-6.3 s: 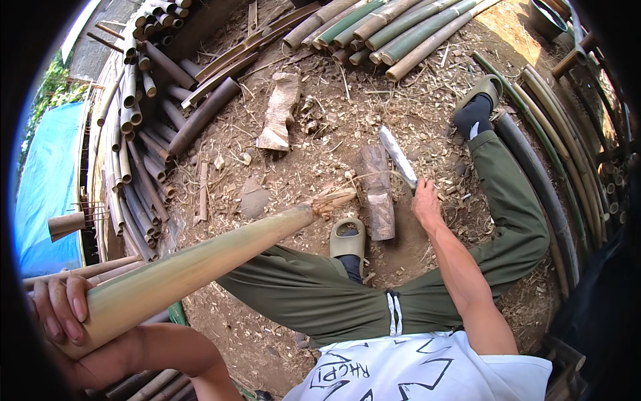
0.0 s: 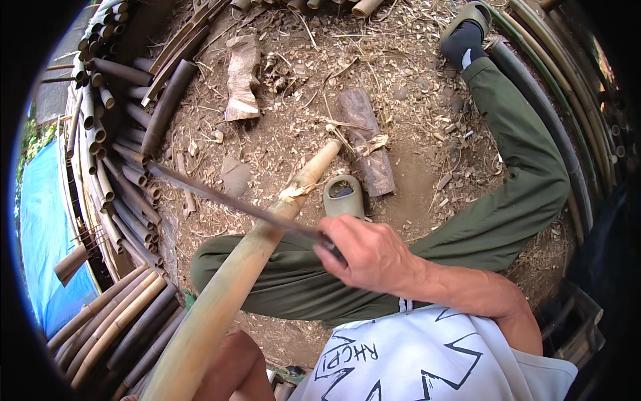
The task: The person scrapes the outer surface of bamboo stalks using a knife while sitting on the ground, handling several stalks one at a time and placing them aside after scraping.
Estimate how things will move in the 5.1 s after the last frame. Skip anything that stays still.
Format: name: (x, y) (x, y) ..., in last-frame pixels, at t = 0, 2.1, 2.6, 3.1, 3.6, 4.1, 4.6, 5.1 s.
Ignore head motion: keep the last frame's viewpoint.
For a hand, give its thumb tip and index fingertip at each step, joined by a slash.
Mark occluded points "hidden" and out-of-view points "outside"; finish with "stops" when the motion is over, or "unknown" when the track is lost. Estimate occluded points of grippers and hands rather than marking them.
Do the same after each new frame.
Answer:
pale green-yellow bamboo stalk: hidden hidden hidden (265, 258) (253, 257) (247, 249) (114, 234) (260, 206)
large knife with black-wrapped wooden handle: (262, 214) (255, 227) (295, 192) (314, 181) (322, 201) (347, 176) (424, 89) (405, 108)
right hand: (318, 257)/(328, 238) (323, 255)/(329, 236) (341, 222)/(349, 209) (365, 215)/(368, 196) (352, 225)/(342, 244) (360, 202)/(353, 206) (441, 151)/(438, 113) (439, 163)/(429, 128)

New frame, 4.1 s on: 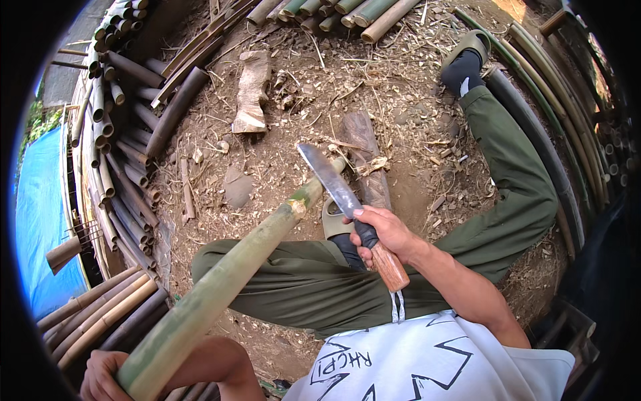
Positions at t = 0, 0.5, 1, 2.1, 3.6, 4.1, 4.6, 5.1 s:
pale green-yellow bamboo stalk: (248, 256) (123, 230) (259, 220) (254, 212) (273, 217) stops
large knife with black-wrapped wooden handle: (343, 195) (417, 116) (400, 133) (445, 145) (359, 147) (369, 146) (366, 135) (372, 153)
right hand: (353, 219)/(347, 223) (432, 174)/(429, 139) (430, 185)/(422, 153) (451, 169)/(451, 158) (383, 176)/(387, 167) (387, 177)/(393, 166) (382, 175)/(388, 165) (392, 179)/(398, 173)

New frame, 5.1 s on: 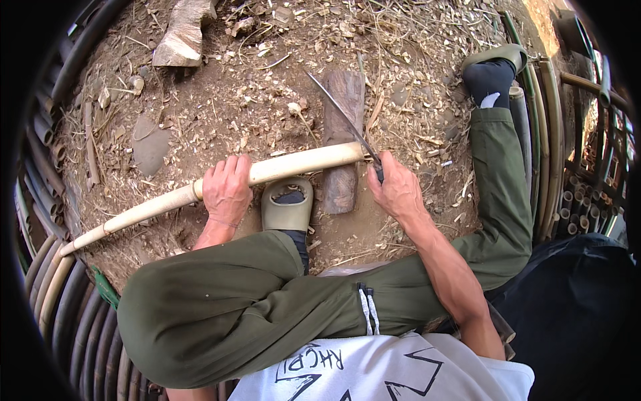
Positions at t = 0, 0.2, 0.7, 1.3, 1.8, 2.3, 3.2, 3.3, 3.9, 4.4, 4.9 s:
large knife with black-wrapped wooden handle: (353, 127) (359, 130) (356, 123) (355, 129) (359, 116) (354, 128) (356, 131) (355, 131) (353, 132) (358, 117) (362, 125)
left hand: (245, 172)/(247, 160) (249, 186)/(249, 162) (248, 186)/(247, 170) (246, 185)/(245, 168) (244, 184)/(242, 167) (241, 175)/(242, 167) (243, 189)/(241, 168) (241, 189)/(241, 167) (240, 186)/(240, 167) (235, 175)/(237, 167) (249, 191)/(242, 174)

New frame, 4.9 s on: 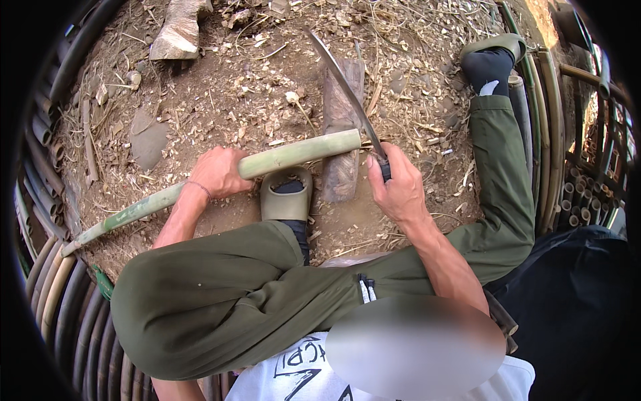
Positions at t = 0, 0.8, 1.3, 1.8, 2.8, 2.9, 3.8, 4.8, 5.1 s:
pale green-yellow bamboo stalk: (196, 185) (199, 186) (198, 182) (199, 184) (187, 180) (187, 182) (166, 186) hidden hidden
large knife with black-wrapped wooden handle: (361, 110) (375, 102) (355, 116) (361, 119) (408, 116) (398, 122) (463, 178) (433, 132) (425, 113)
left hand: (247, 181)/(240, 164) (237, 170)/(240, 161) (241, 169)/(241, 151) (242, 177)/(239, 160) (165, 213)/(151, 185) (161, 215)/(150, 190) (191, 185)/(170, 161) unknown
right hand: (371, 160)/(380, 150) (371, 160)/(379, 154) (371, 163)/(379, 156) (375, 161)/(381, 155) (413, 172)/(434, 140) (409, 179)/(432, 144) (454, 173)/(469, 152) (414, 173)/(420, 159) (415, 150)/(425, 117)

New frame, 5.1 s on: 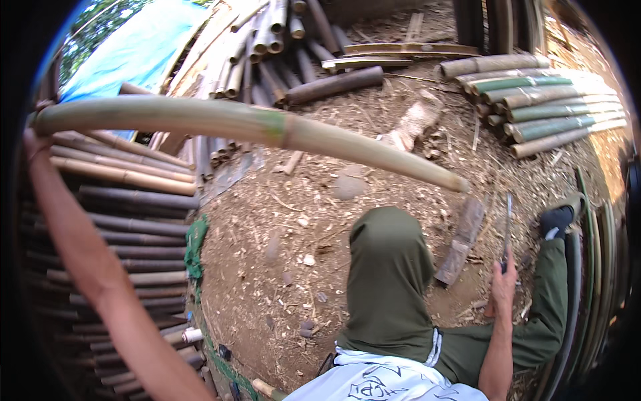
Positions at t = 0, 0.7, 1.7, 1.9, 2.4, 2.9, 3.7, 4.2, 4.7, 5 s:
pale green-yellow bamboo stalk: (205, 117) (336, 208) (356, 214) (359, 215) (375, 229) stops
large knife with black-wrapped wooden handle: (507, 244) (525, 264) (506, 253) (484, 240) (474, 243) (472, 226) (472, 236) (473, 222) (470, 239) (477, 219)
right hand: (496, 265)/(507, 247) (512, 292)/(523, 275) (487, 288)/(499, 279) (480, 275)/(490, 265) (473, 272)/(482, 265) (474, 259)/(481, 254) (474, 264)/(480, 262) (472, 257)/(479, 253) (473, 264)/(481, 262) (473, 254)/(481, 248)

